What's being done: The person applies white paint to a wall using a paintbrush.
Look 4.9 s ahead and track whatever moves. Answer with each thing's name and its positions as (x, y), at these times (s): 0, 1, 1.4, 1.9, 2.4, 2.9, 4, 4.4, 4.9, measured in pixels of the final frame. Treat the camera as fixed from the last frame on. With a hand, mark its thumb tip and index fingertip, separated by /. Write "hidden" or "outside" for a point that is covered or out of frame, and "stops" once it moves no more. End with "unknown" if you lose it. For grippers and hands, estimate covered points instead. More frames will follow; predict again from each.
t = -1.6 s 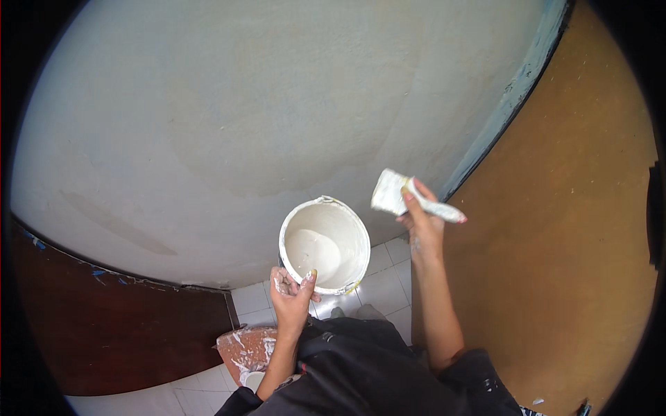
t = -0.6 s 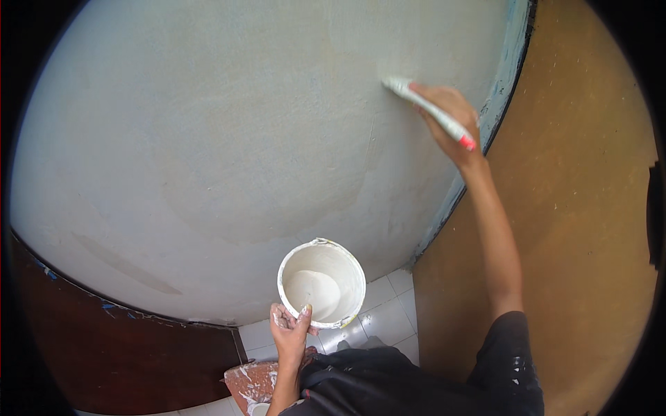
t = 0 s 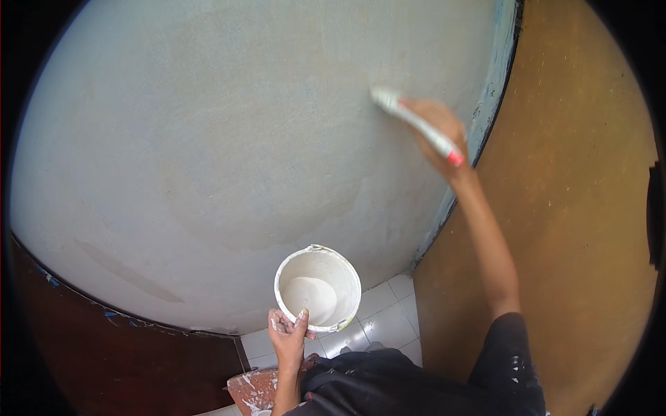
paintbrush with red-tipped handle: (414, 121) (386, 199) (401, 174) (391, 209) (368, 231) (365, 235) (359, 236) (365, 207) (356, 209)
right hand: (411, 125)/(402, 107) (390, 202)/(380, 188) (400, 177)/(393, 162) (394, 210)/(385, 200) (372, 234)/(362, 221) (368, 235)/(359, 224) (363, 235)/(354, 224) (364, 208)/(357, 192) (357, 208)/(349, 193)

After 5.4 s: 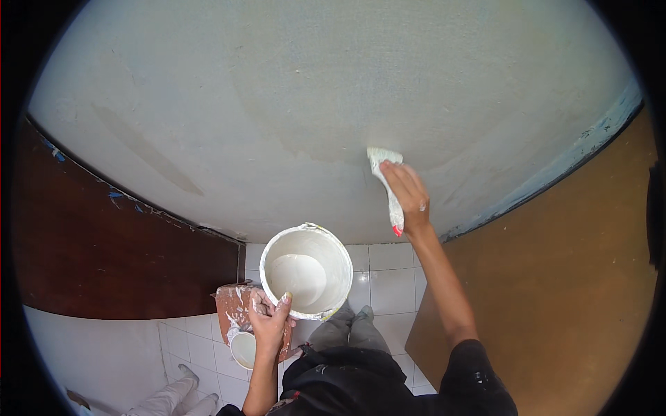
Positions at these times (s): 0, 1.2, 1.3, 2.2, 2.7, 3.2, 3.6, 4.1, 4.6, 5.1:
paintbrush with red-tipped handle: (388, 186) (401, 179) (392, 186) (391, 161) (384, 149) (376, 147) (361, 186) (358, 182) (358, 158) (375, 64)
right hand: (392, 185)/(385, 165) (401, 180)/(398, 161) (394, 190)/(391, 173) (393, 162)/(392, 140) (384, 155)/(379, 132) (375, 151)/(369, 129) (365, 188)/(358, 171) (363, 186)/(354, 169) (364, 159)/(355, 140) (384, 72)/(375, 35)

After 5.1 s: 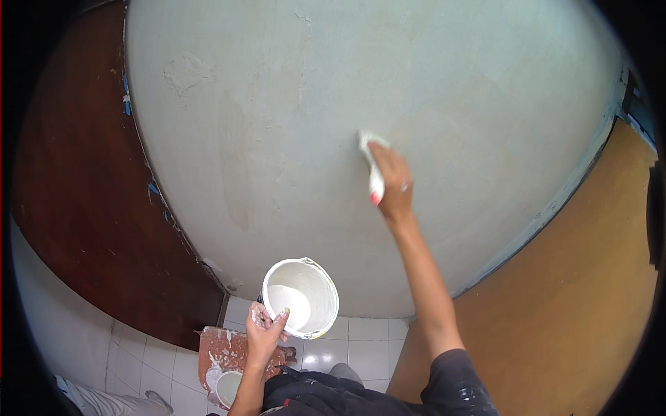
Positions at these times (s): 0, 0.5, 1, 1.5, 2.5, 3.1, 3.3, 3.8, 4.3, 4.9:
black paint bucket with white-coated interior: (300, 298) (298, 295) (284, 285) (290, 287) (303, 303) (300, 300) (298, 298) (290, 295) stops
paintbrush with red-tipped handle: (373, 163) (370, 250) (314, 284) (336, 285) (364, 276) (351, 277) (351, 280) (331, 292) (336, 273) (351, 270)
right hand: (377, 169)/(374, 145) (363, 244)/(370, 231) (305, 276)/(309, 272) (325, 277)/(330, 271) (371, 270)/(366, 261) (346, 273)/(348, 259) (341, 277)/(341, 265) (323, 293)/(327, 287) (327, 269)/(336, 270) (349, 262)/(351, 264)

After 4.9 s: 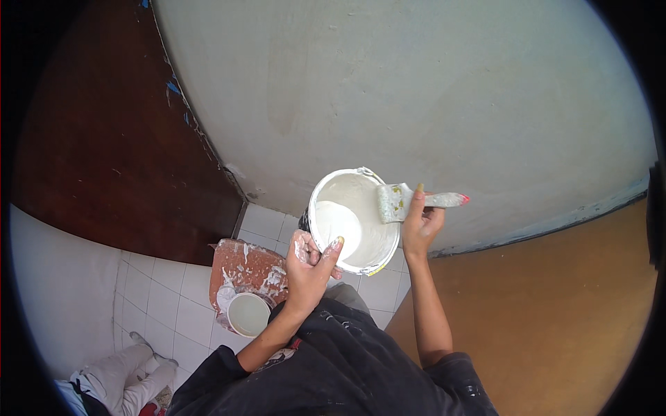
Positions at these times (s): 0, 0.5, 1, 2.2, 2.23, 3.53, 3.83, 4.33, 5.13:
black paint bucket with white-coated interior: (351, 220) (349, 219) (343, 220) (334, 212) (334, 213) (325, 203) (328, 208) (332, 215) (334, 214)
paintbrush with red-tipped handle: (416, 201) (418, 195) (434, 189) (395, 224) (396, 227) (374, 207) (380, 206) (396, 215) (398, 230)
left hand: (338, 243)/(318, 248) (340, 244)/(316, 251) (334, 243)/(312, 251) (334, 247)/(311, 249) (334, 247)/(311, 249) (325, 254)/(311, 250) (334, 250)/(314, 248) (333, 243)/(313, 246) (332, 241)/(311, 243)
right hand: (417, 191)/(416, 193) (424, 184)/(420, 189) (445, 177)/(437, 185) (388, 216)/(386, 212) (390, 219)/(388, 217) (367, 199)/(370, 202) (372, 204)/(377, 205) (389, 207)/(391, 208) (395, 224)/(401, 220)

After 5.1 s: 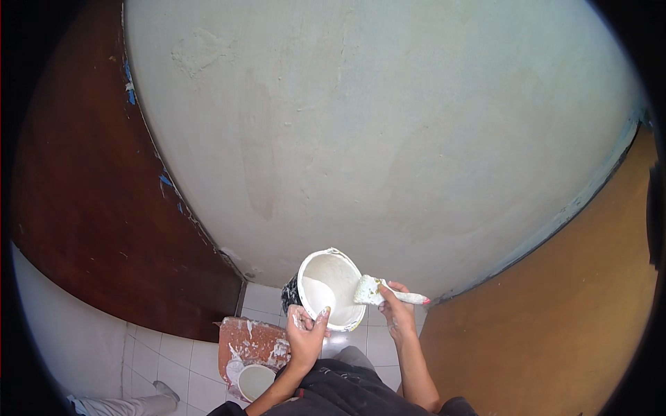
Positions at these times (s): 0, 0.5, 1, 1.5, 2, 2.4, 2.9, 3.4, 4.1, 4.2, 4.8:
black paint bucket with white-coated interior: (326, 289) (326, 287) (327, 288) (322, 290) (321, 291) (320, 295) (321, 294) (318, 295) stops
paintbrush with red-tipped handle: (387, 293) (414, 253) (415, 68) (444, 67) (397, 144) (402, 105) (433, 31) (421, 81) (433, 86) (415, 115) (395, 127)
left hand: (327, 313)/(309, 317) (325, 310)/(307, 316) (325, 311)/(307, 317) (320, 308)/(303, 316) (317, 307)/(300, 314) (316, 309)/(298, 315) (317, 307)/(300, 314) (313, 309)/(297, 316) (308, 308)/(295, 316) stops
right hand: (383, 289)/(389, 284) (418, 246)/(413, 238) (424, 69)/(414, 41) (444, 77)/(439, 48) (400, 152)/(394, 134) (411, 106)/(405, 85) (432, 41)/(433, 24) (421, 91)/(418, 69) (429, 100)/(427, 76) (419, 125)/(415, 95) (401, 133)/(395, 107)

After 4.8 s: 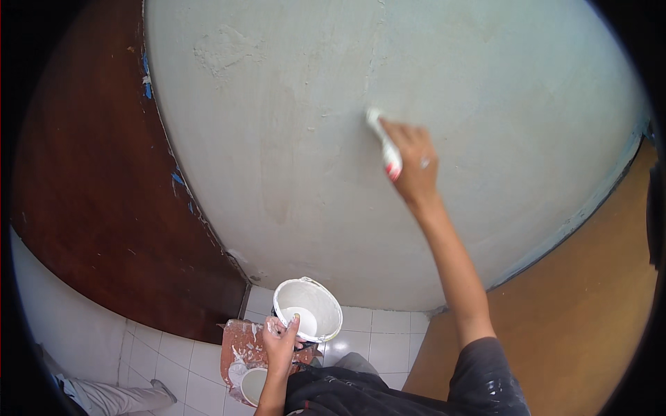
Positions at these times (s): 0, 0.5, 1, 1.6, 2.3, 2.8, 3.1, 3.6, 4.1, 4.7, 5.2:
paintbrush with red-tipped handle: (385, 141) (380, 110) (376, 117) (400, 61) (433, 60) (431, 77) (367, 201) (363, 180) (369, 133) (351, 146) (362, 98)
left hand: (296, 318)/(283, 325) (299, 319)/(288, 327) (294, 319)/(285, 326) (288, 316)/(279, 323) (282, 316)/(276, 314) (284, 316)/(277, 316) (286, 317)/(280, 319) (287, 322)/(276, 316) (284, 323)/(274, 318) stops
right hand: (392, 147)/(384, 120) (380, 126)/(376, 100) (380, 128)/(374, 103) (399, 80)/(393, 56) (433, 66)/(430, 42) (424, 93)/(420, 70) (375, 205)/(364, 185) (371, 186)/(360, 163) (378, 142)/(366, 110) (359, 150)/(351, 125) (367, 109)/(361, 79)

